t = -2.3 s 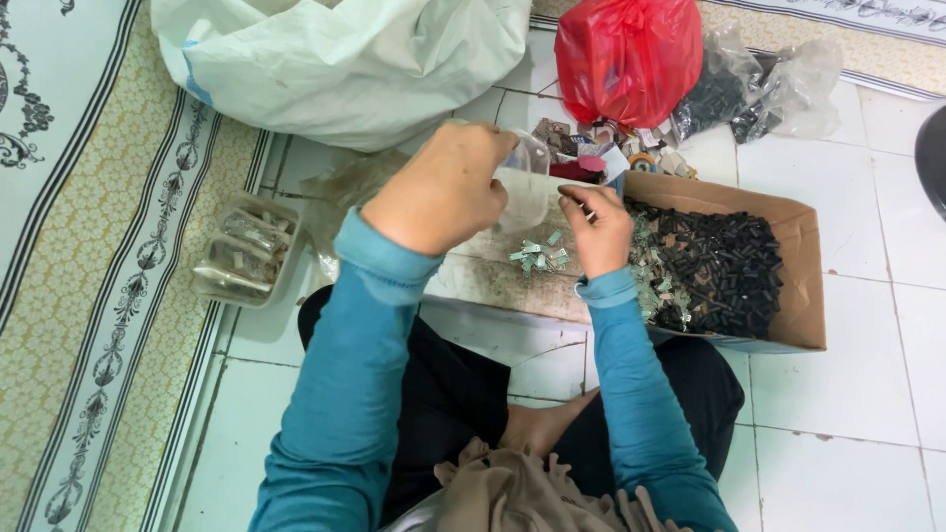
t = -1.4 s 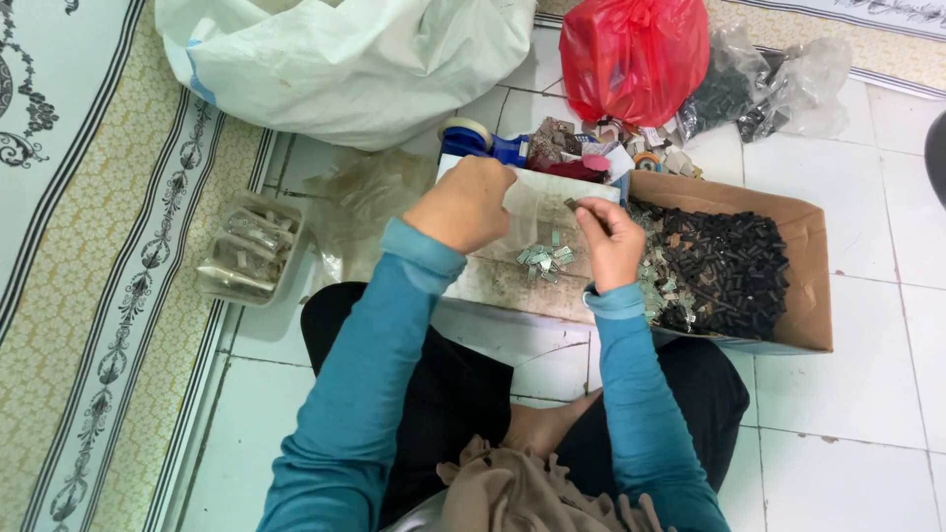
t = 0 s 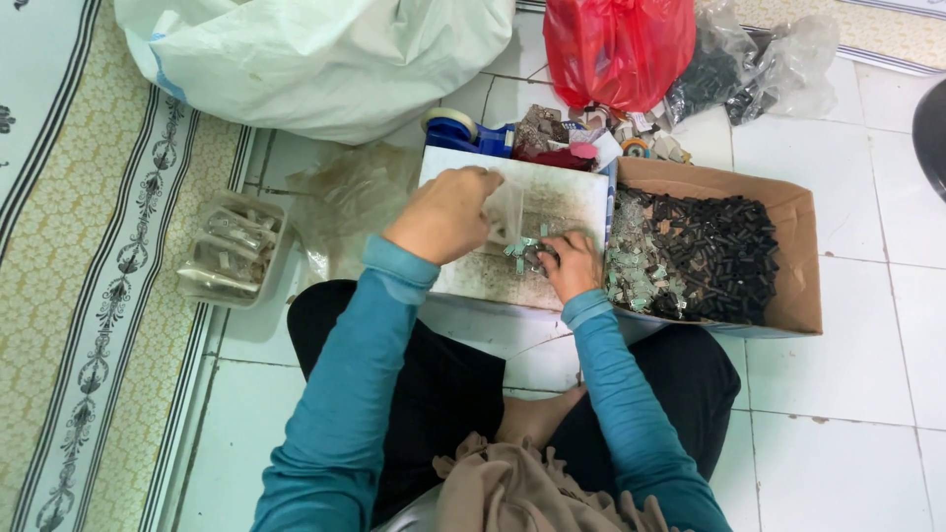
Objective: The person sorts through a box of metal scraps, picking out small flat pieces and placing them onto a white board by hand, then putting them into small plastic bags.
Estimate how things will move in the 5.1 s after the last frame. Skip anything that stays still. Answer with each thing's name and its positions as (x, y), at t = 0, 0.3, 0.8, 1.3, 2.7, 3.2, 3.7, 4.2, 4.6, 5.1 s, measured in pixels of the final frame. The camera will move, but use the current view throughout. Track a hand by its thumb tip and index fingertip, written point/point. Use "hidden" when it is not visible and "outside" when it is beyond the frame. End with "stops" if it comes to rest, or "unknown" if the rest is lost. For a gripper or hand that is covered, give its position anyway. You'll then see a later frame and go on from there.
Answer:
small clear plastic bag: (503, 213) (512, 200) (515, 230) (494, 196) (499, 165) (497, 189) (498, 217) (507, 209) (491, 183) (492, 178)
left hand: (477, 215)/(503, 177) (489, 205)/(514, 158) (498, 229)/(510, 200) (466, 203)/(490, 150) (463, 177)/(486, 125) (478, 196)/(490, 156) (482, 217)/(489, 180) (492, 214)/(497, 176) (473, 187)/(479, 142) (477, 177)/(482, 130)
right hand: (541, 253)/(546, 241) (547, 247)/(550, 245) (559, 205)/(554, 202) (542, 264)/(556, 241) (558, 212)/(557, 196) (534, 248)/(538, 240) (554, 226)/(555, 223) (536, 191)/(529, 173) (558, 175)/(560, 162) (537, 188)/(544, 178)

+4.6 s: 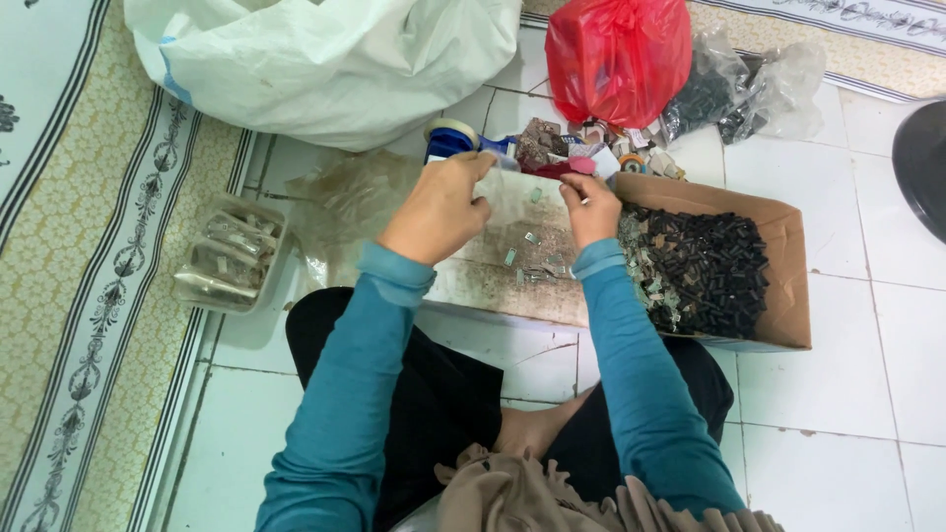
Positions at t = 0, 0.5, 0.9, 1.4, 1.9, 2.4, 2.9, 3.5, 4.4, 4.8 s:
small clear plastic bag: (503, 195) (505, 190) (513, 184) (512, 185) (500, 214) (513, 209) (520, 185) (526, 227) (505, 219) (513, 211)
left hand: (486, 199)/(492, 155) (491, 189)/(496, 143) (494, 183)/(506, 134) (493, 183)/(506, 136) (481, 209)/(491, 173) (494, 208)/(505, 168) (504, 203)/(510, 153) (504, 239)/(513, 192) (490, 218)/(496, 182) (495, 218)/(506, 177)
right hand: (563, 188)/(565, 176) (540, 199)/(546, 190) (543, 195)/(550, 186) (548, 193)/(557, 183) (556, 195)/(559, 187) (555, 189)/(555, 162) (553, 286)/(555, 268) (560, 277)/(560, 271) (531, 250)/(534, 236) (516, 267)/(523, 253)

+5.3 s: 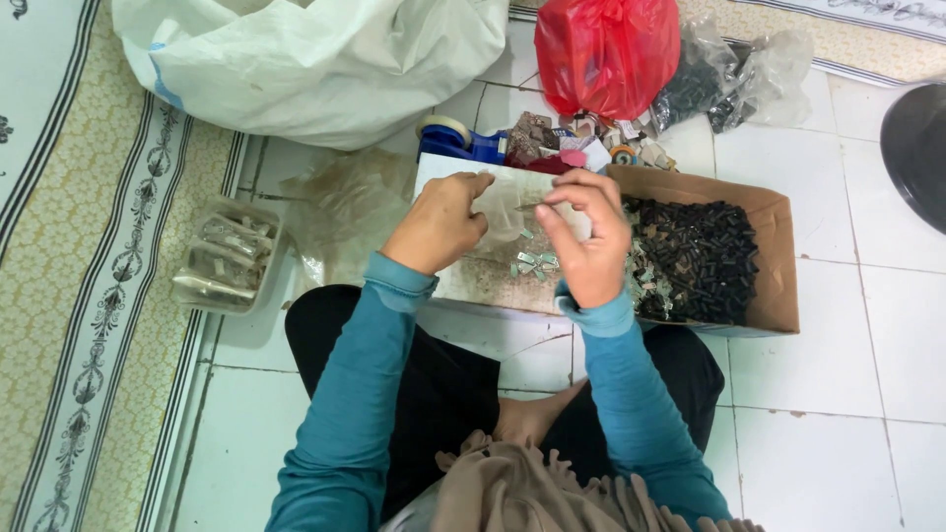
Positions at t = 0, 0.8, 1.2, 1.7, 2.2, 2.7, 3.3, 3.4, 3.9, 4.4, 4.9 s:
small clear plastic bag: (504, 210) (506, 201) (506, 222) (504, 218) (500, 223) (508, 217) (475, 198) (483, 205) (485, 216) (501, 204) (495, 207)
left hand: (481, 212)/(487, 172) (483, 216)/(494, 165) (488, 226)/(495, 186) (484, 223)/(490, 180) (479, 229)/(477, 187) (487, 233)/(488, 190) (454, 218)/(454, 174) (463, 224)/(466, 182) (462, 232)/(469, 187) (477, 223)/(483, 174) (473, 225)/(478, 178)
right hand: (540, 203)/(546, 198) (530, 234)/(534, 225) (559, 198)/(556, 195) (567, 216)/(565, 204) (542, 261)/(548, 255) (566, 219)/(568, 208) (530, 246)/(533, 230) (526, 262)/(529, 247) (535, 255)/(536, 248) (538, 188)/(534, 173) (524, 271)/(523, 256)

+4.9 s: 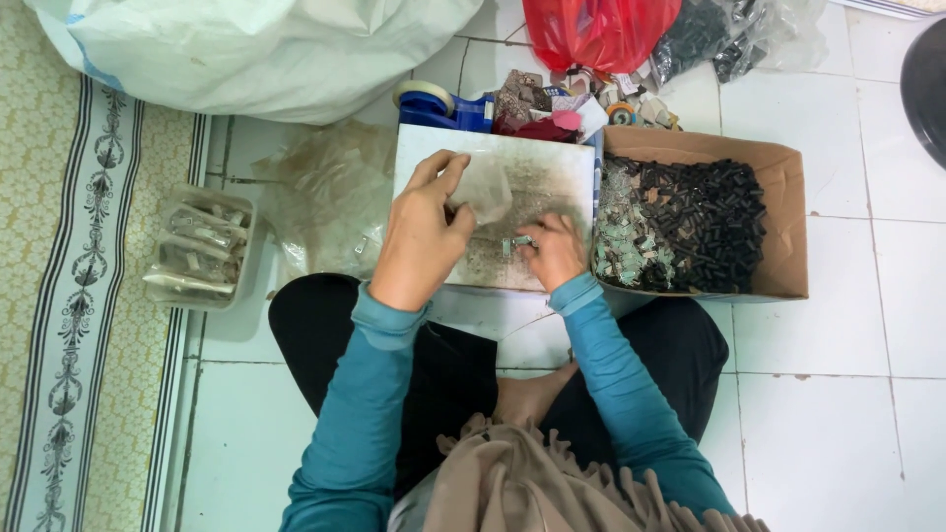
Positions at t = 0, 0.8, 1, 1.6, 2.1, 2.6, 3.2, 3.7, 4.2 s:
small clear plastic bag: (485, 188) (497, 185) (490, 197) (489, 172) (486, 178) (498, 186) (503, 181) (478, 150) (468, 136)
small flat metal piece: hidden hidden hidden hidden (541, 242) (541, 244) (555, 164) hidden hidden
left hand: (461, 209)/(465, 156) (475, 208)/(478, 152) (472, 215)/(471, 163) (463, 198)/(467, 130) (463, 204)/(467, 138) (478, 210)/(477, 150) (486, 194)/(486, 140) (459, 179)/(458, 110) (452, 162)/(447, 101)
right hand: (522, 247)/(519, 231) (534, 236)/(535, 234) (550, 216)/(550, 212) (565, 160)/(569, 144) (550, 240)/(548, 234) (543, 246)/(544, 238) (561, 172)/(562, 155) (530, 206)/(529, 194) (506, 249)/(508, 233)

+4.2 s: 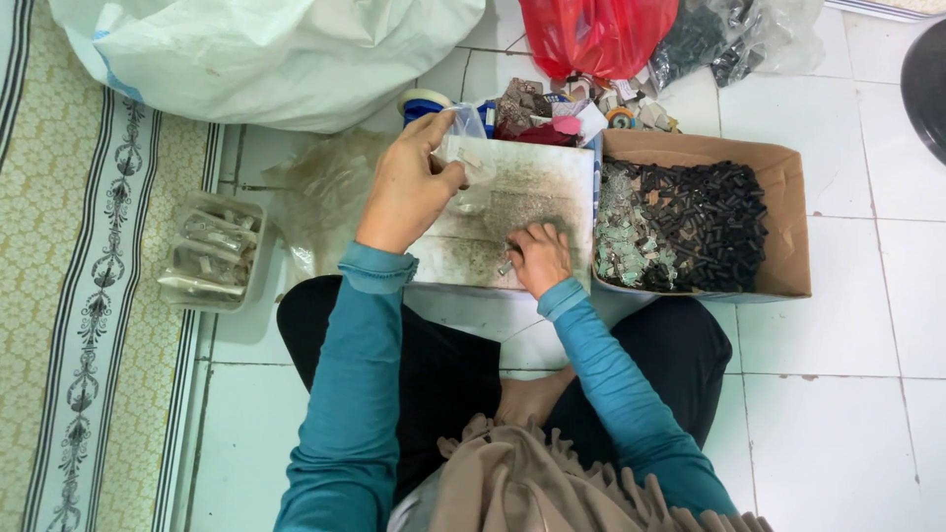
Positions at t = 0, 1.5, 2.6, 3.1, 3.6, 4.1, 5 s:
small clear plastic bag: (469, 143) (479, 195) (487, 163) (503, 182) (505, 193) stops
small flat metal piece: hidden hidden hidden hidden hidden (533, 240) (511, 183)
left hand: (454, 168)/(449, 110) (485, 205)/(475, 144) (464, 183)/(462, 126) (485, 202)/(486, 142) (488, 203)/(488, 154) (475, 205)/(472, 151) (484, 202)/(481, 150)
right hand: (509, 254)/(512, 239) (496, 166)/(489, 162) (510, 269)/(506, 260) (510, 280)/(516, 271) (535, 176)/(544, 162) (539, 253)/(548, 243) (521, 171)/(538, 160)

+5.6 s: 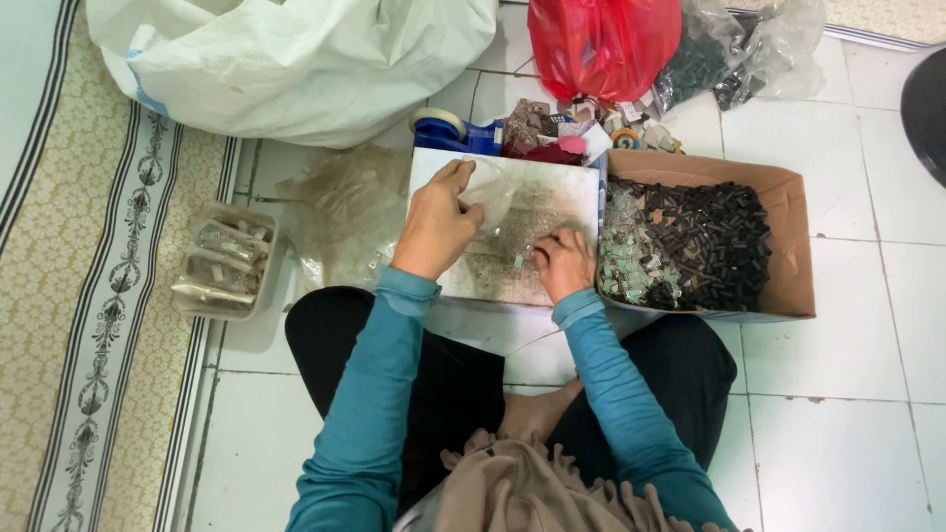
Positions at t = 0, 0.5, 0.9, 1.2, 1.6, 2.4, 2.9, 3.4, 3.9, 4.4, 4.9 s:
small clear plastic bag: (489, 197) (492, 203) (498, 194) (512, 180) (505, 205) (508, 198) (501, 199) (500, 196) (509, 199) (514, 234) (505, 261)
small flat metal piece: (532, 247) (545, 243) (506, 183) hidden hidden hidden hidden hidden hidden hidden hidden
left hand: (478, 206)/(470, 163) (478, 215)/(474, 167) (482, 206)/(475, 159) (494, 202)/(496, 140) (492, 214)/(487, 168) (498, 211)/(495, 160) (490, 202)/(487, 156) (462, 167)/(474, 161) (474, 168)/(493, 152) (502, 286)/(511, 276) (488, 321)/(524, 275)
right hand: (535, 253)/(538, 245) (543, 247)/(548, 242) (529, 172)/(532, 159) (529, 225)/(534, 210) (521, 269)/(526, 254) (530, 246)/(534, 228) (531, 196)/(521, 173) (540, 184)/(534, 180) (548, 162)/(547, 118) (559, 267)/(549, 260) (538, 330)/(530, 327)

